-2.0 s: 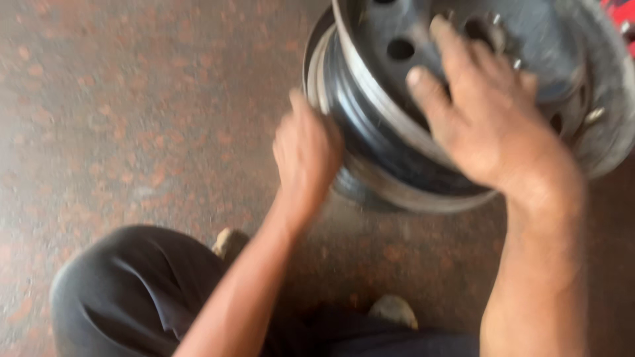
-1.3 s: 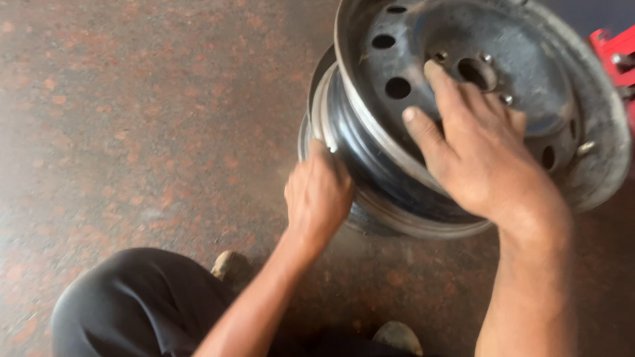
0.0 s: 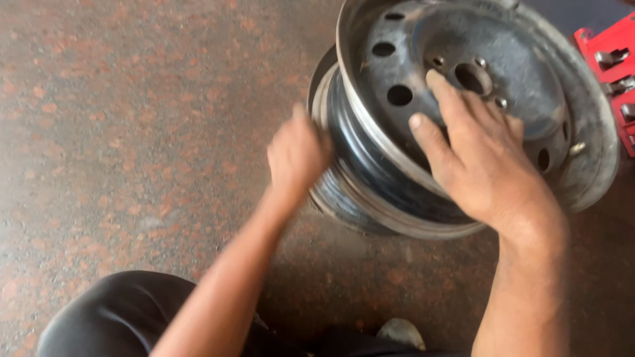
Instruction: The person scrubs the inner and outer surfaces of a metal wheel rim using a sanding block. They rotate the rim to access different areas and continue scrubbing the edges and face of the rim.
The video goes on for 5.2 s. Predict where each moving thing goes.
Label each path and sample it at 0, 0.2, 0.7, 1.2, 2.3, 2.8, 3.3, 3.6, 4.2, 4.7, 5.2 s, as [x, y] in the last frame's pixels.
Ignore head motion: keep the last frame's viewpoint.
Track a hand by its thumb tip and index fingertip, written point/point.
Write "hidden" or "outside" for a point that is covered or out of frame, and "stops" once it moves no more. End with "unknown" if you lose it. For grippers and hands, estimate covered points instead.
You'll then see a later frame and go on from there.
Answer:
dark steel wheel rim: [462, 107] [461, 108] [456, 108] [435, 108] [446, 123] [445, 133] [431, 129] [422, 128] [431, 118] [439, 121] [445, 111]
small dark sanding block: [321, 139] [329, 164] [328, 155] [318, 128] [321, 159] [323, 176] [329, 173] [320, 162] [342, 179] [326, 128] [345, 185]
left hand: [316, 123]/[308, 121] [327, 151]/[315, 147] [328, 151]/[315, 157] [311, 111]/[305, 116] [309, 144]/[307, 150] [323, 165]/[312, 165] [328, 167]/[316, 168] [310, 144]/[296, 139] [338, 165]/[317, 149] [318, 119]/[309, 117] [340, 170]/[320, 154]
right hand: [420, 119]/[438, 78] [416, 121]/[433, 71] [377, 113]/[371, 116] [376, 143]/[399, 150] [369, 188]/[399, 205] [359, 210]/[392, 223] [340, 170]/[377, 176] [344, 126]/[378, 147] [353, 127]/[386, 143] [359, 134]/[389, 146] [358, 132]/[390, 149]

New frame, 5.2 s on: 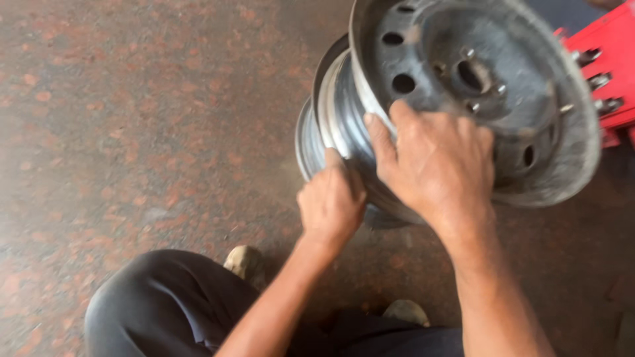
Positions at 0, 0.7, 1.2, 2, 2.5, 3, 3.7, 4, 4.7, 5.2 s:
dark steel wheel rim: [456, 97] [454, 99] [450, 106] [461, 112] [463, 106] [455, 101] [450, 90] [455, 90] [460, 95] [457, 98]
small dark sanding block: [350, 172] [344, 154] [351, 177] [336, 148] [360, 177] [329, 115] [321, 100] [325, 96] [325, 135] [327, 142]
left hand: [346, 156]/[326, 141] [338, 145]/[322, 138] [349, 157]/[325, 150] [335, 143]/[316, 133] [350, 169]/[329, 154] [322, 115]/[310, 113] [320, 98]/[308, 90] [321, 100]/[311, 95] [325, 130]/[310, 123] [322, 130]/[302, 117]
right hand: [373, 116]/[401, 134] [369, 115]/[402, 134] [368, 112]/[393, 131] [372, 110]/[397, 127] [374, 110]/[396, 135] [372, 114]/[394, 136] [366, 106]/[391, 123] [369, 110]/[390, 124] [370, 112]/[396, 132] [370, 116]/[393, 133]

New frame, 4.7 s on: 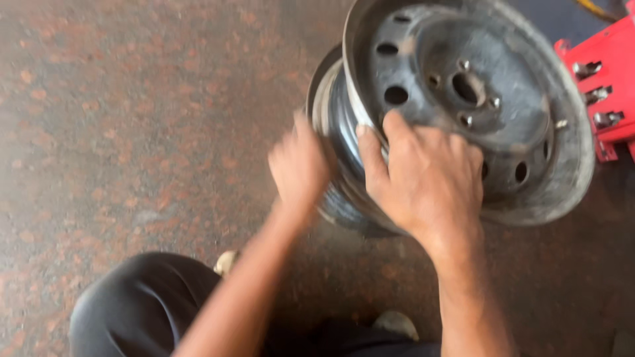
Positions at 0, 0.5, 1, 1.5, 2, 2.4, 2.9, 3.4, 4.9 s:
dark steel wheel rim: [451, 111] [450, 113] [439, 124] [447, 127] [434, 116] [414, 119] [430, 123] [452, 117] [449, 118]
small dark sanding block: [322, 144] [323, 151] [335, 180] [338, 166] [326, 166] [327, 166] [323, 138] [343, 172] [322, 139]
left hand: [322, 140]/[307, 132] [319, 139]/[300, 126] [340, 172]/[328, 176] [328, 156]/[316, 150] [327, 154]/[316, 163] [319, 159]/[316, 165] [319, 136]/[310, 139] [337, 161]/[323, 163] [316, 139]/[299, 131]
right hand: [363, 126]/[390, 146] [364, 130]/[387, 145] [354, 131]/[385, 143] [369, 134]/[395, 159] [340, 81]/[362, 85] [370, 148]/[393, 158] [363, 119]/[386, 156] [369, 121]/[389, 158] [362, 114]/[380, 152]

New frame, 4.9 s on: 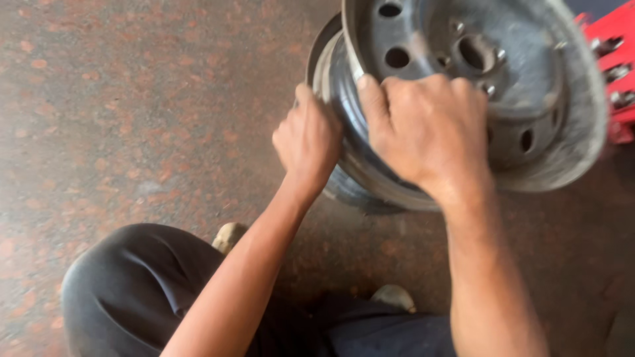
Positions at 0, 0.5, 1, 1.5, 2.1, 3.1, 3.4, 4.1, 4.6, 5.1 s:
small dark sanding block: [327, 113] [319, 122] [316, 98] [311, 93] [309, 89] [323, 143] [306, 112] [308, 76] [321, 146] [325, 145]
left hand: [321, 114]/[304, 105] [320, 111]/[315, 115] [310, 91]/[305, 97] [313, 100]/[299, 99] [309, 85]/[300, 93] [330, 137]/[318, 134] [314, 105]/[302, 98] [310, 87]/[302, 86] [331, 138]/[322, 139] [336, 133]/[311, 128]
right hand: [368, 80]/[386, 123] [369, 92]/[390, 134] [360, 91]/[384, 130] [363, 97]/[386, 139] [357, 91]/[380, 128] [361, 93]/[384, 133] [358, 85]/[381, 122] [363, 97]/[384, 134] [363, 90]/[383, 129] [367, 86]/[386, 121]

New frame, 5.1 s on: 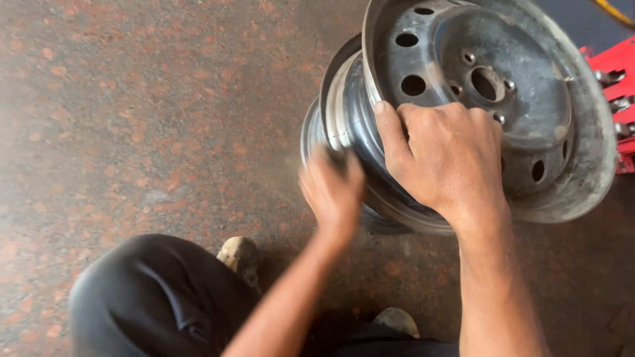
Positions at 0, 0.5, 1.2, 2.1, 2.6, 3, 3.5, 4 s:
dark steel wheel rim: [469, 107] [464, 114] [442, 111] [474, 110] [464, 109] [475, 117] [468, 110] [465, 103]
small dark sanding block: [336, 161] [326, 147] [317, 117] [330, 166] [312, 114] [318, 144] [311, 127] [313, 136]
left hand: [348, 150]/[324, 144] [337, 142]/[320, 143] [317, 112]/[311, 120] [338, 156]/[320, 153] [321, 121]/[303, 116] [329, 132]/[317, 139] [328, 128]/[312, 126] [321, 121]/[307, 117]
right hand: [385, 108]/[401, 142] [363, 57]/[385, 78] [380, 133]/[402, 147] [375, 135]/[394, 140] [365, 138]/[385, 144] [377, 140]/[394, 147] [376, 137]/[394, 144] [373, 126]/[390, 132]

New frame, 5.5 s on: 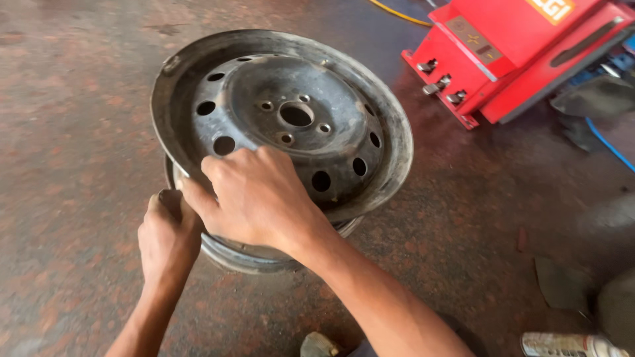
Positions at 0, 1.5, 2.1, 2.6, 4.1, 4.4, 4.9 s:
dark steel wheel rim: [283, 139] [282, 141] [260, 135] [260, 134] [254, 141] [257, 144] [265, 140]
small dark sanding block: [172, 201] [179, 188] [189, 204] [182, 179] [177, 187] [181, 191] [170, 181]
left hand: [186, 195]/[181, 204] [189, 179]/[183, 188] [180, 189]/[181, 208] [176, 175]/[172, 178] [185, 189]/[184, 188] [187, 192]/[188, 194] [176, 177]/[167, 172]
right hand: [187, 179]/[222, 196] [188, 176]/[221, 192] [205, 199]/[245, 205] [200, 197]/[239, 204] [198, 190]/[235, 194] [196, 192]/[233, 196] [204, 192]/[238, 195]

